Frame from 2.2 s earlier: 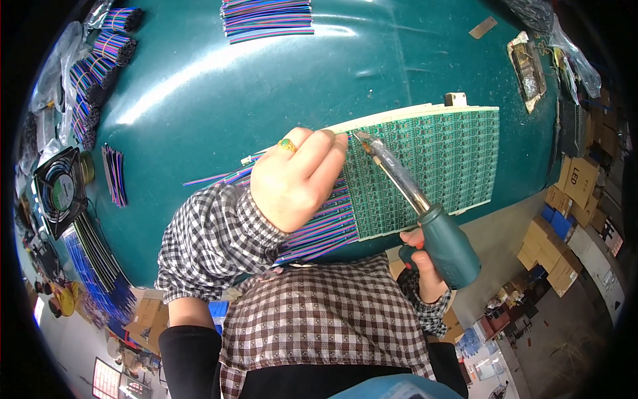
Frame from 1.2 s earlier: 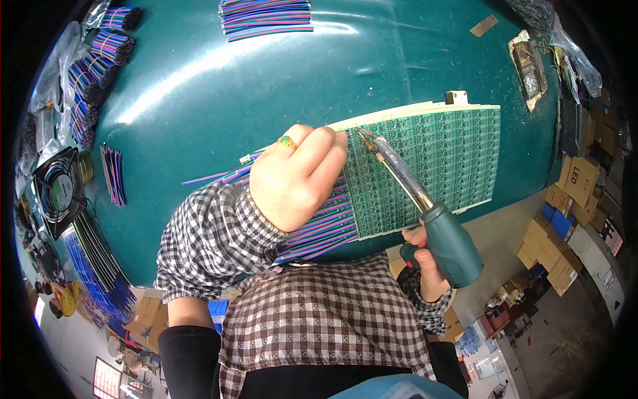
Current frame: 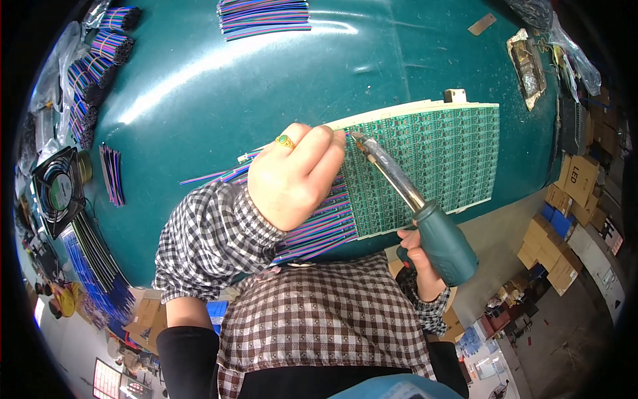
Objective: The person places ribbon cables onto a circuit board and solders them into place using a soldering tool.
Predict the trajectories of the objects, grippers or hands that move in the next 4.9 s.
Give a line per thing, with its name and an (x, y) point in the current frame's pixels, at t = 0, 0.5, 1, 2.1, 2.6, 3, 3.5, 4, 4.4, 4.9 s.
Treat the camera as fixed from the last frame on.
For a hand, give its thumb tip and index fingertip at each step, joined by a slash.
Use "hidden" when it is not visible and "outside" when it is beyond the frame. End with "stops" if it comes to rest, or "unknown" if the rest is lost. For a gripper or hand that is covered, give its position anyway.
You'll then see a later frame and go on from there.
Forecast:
teal soldering gun: (428, 212) (439, 216) (433, 218) (433, 218) (430, 218) (429, 218) (434, 218) (468, 204) (491, 205) (489, 215)
left hand: (327, 156)/(339, 135) (326, 159)/(340, 136) (320, 153)/(338, 135) (323, 150)/(338, 136) (323, 151)/(338, 137) (323, 153)/(338, 137) (323, 156)/(338, 138) (321, 151)/(338, 135) (247, 96)/(262, 64) (253, 56)/(263, 47)
right hand: (393, 256)/(417, 221) (399, 257)/(423, 217) (397, 259)/(422, 221) (397, 260)/(423, 222) (400, 260)/(421, 223) (396, 258)/(418, 223) (407, 259)/(418, 224) (461, 248)/(444, 206) (489, 243)/(467, 205) (484, 246)/(467, 214)

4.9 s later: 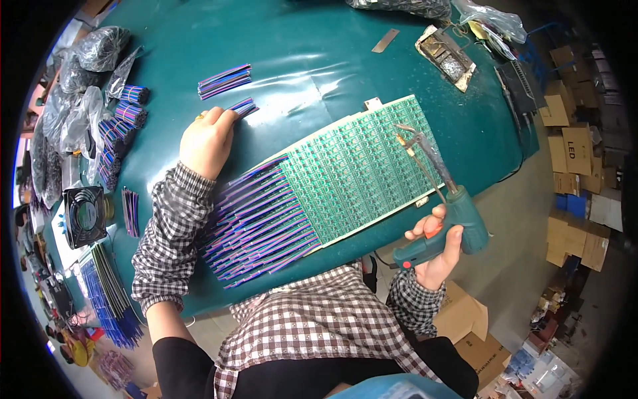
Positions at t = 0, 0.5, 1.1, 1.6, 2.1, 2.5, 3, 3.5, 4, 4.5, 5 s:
teal soldering gun: (457, 198) (451, 197) (452, 196) (441, 199) (424, 214) (408, 221) (401, 222) (399, 221) (405, 221) (402, 221) (398, 221)
multicolored ribbon cable: hidden (250, 136) (239, 132) (289, 165) (294, 167) stops
left hand: (229, 124)/(234, 116) (242, 145)/(246, 134) (234, 138)/(234, 129) (282, 194)/(293, 166) (287, 197)/(296, 171) stops
right hand: (463, 229)/(436, 208) (458, 227)/(431, 208) (457, 231)/(433, 207) (443, 239)/(425, 210) (417, 252)/(411, 219) (391, 260)/(398, 228) (374, 267)/(392, 231) (374, 267)/(393, 231) (380, 263)/(396, 226) (380, 264)/(391, 232) (376, 264)/(390, 232)

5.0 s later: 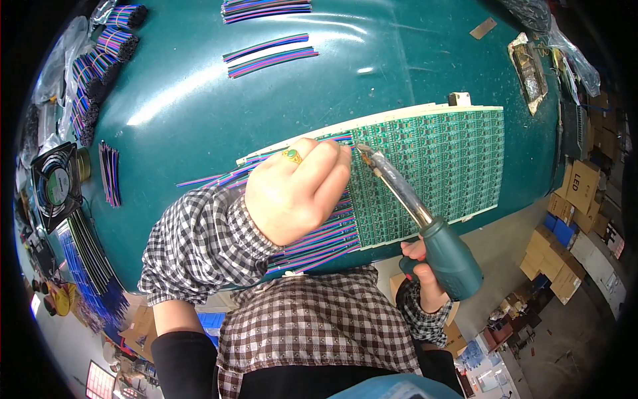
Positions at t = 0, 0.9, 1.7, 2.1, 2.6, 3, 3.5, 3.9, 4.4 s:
teal soldering gun: (434, 228) (437, 231) (439, 231) (441, 231) (437, 232) (435, 231) (442, 230) (467, 229) (469, 222)
multicolored ribbon cable: (343, 143) (343, 143) (344, 144) (345, 143) (344, 142) (344, 142) (336, 144) (329, 145) (329, 145)
right hand: (401, 269)/(420, 235) (403, 271)/(422, 236) (405, 273)/(428, 232) (412, 271)/(427, 233) (418, 271)/(420, 241) (403, 271)/(426, 234) (422, 272)/(423, 235) (458, 268)/(445, 228) (465, 260)/(449, 223)

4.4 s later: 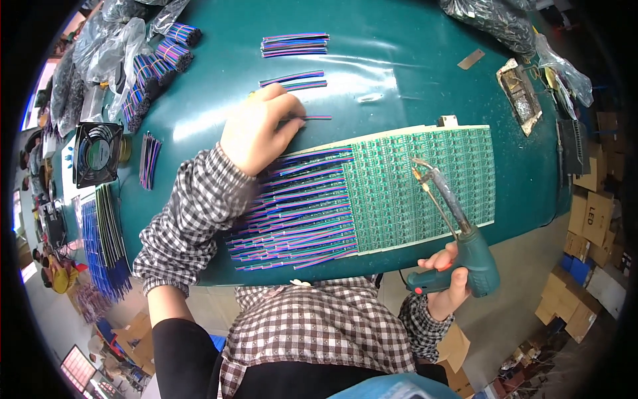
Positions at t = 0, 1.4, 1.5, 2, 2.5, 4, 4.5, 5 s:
teal soldering gun: (469, 237) (441, 249) (441, 250) (433, 250) (432, 247) (438, 247) (436, 248) (432, 247)
multicolored ribbon cable: (304, 118) (348, 168) stops
left hand: (299, 123)/(297, 115) (339, 192)/(348, 173) (340, 192)/(348, 173) (337, 192)/(349, 174) stops
right hand: (465, 272)/(450, 241) (419, 288)/(426, 254) (417, 288)/(425, 256) (401, 286)/(423, 253) (400, 286)/(423, 252) (405, 284)/(424, 254) (415, 284)/(422, 253) (401, 286)/(421, 255)

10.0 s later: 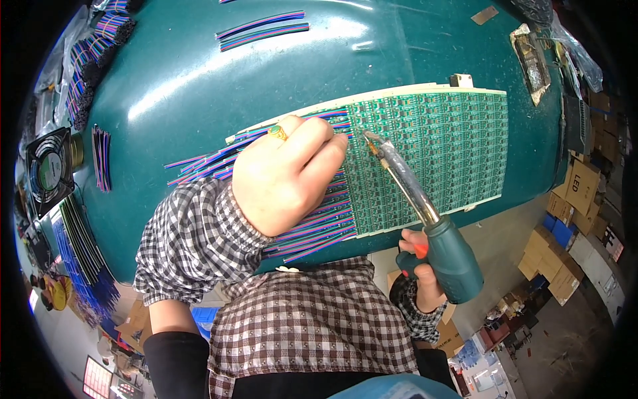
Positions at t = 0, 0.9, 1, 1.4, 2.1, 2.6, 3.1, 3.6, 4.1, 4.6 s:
teal soldering gun: (439, 227) (436, 227) (435, 227) (432, 226) (455, 225) (472, 220) (473, 219) (474, 221) (473, 217) (483, 217)
multicolored ribbon cable: (339, 132) (341, 132) (338, 132) (340, 132) (339, 132) (331, 136) (330, 131) (330, 129) (306, 135) (280, 142)
left hand: (319, 157)/(340, 140) (319, 159)/(340, 139) (318, 160)/(338, 140) (318, 161)/(339, 140) (319, 158)/(340, 141) (312, 165)/(342, 138) (314, 171)/(341, 132) (311, 159)/(342, 132) (316, 152)/(346, 131) (240, 126)/(248, 94)
right hand: (418, 264)/(422, 227) (413, 270)/(421, 229) (412, 270)/(421, 228) (409, 267)/(419, 229) (439, 275)/(434, 227) (462, 268)/(445, 222) (463, 267)/(447, 221) (462, 269)/(449, 223) (461, 264)/(450, 217) (470, 258)/(458, 216)

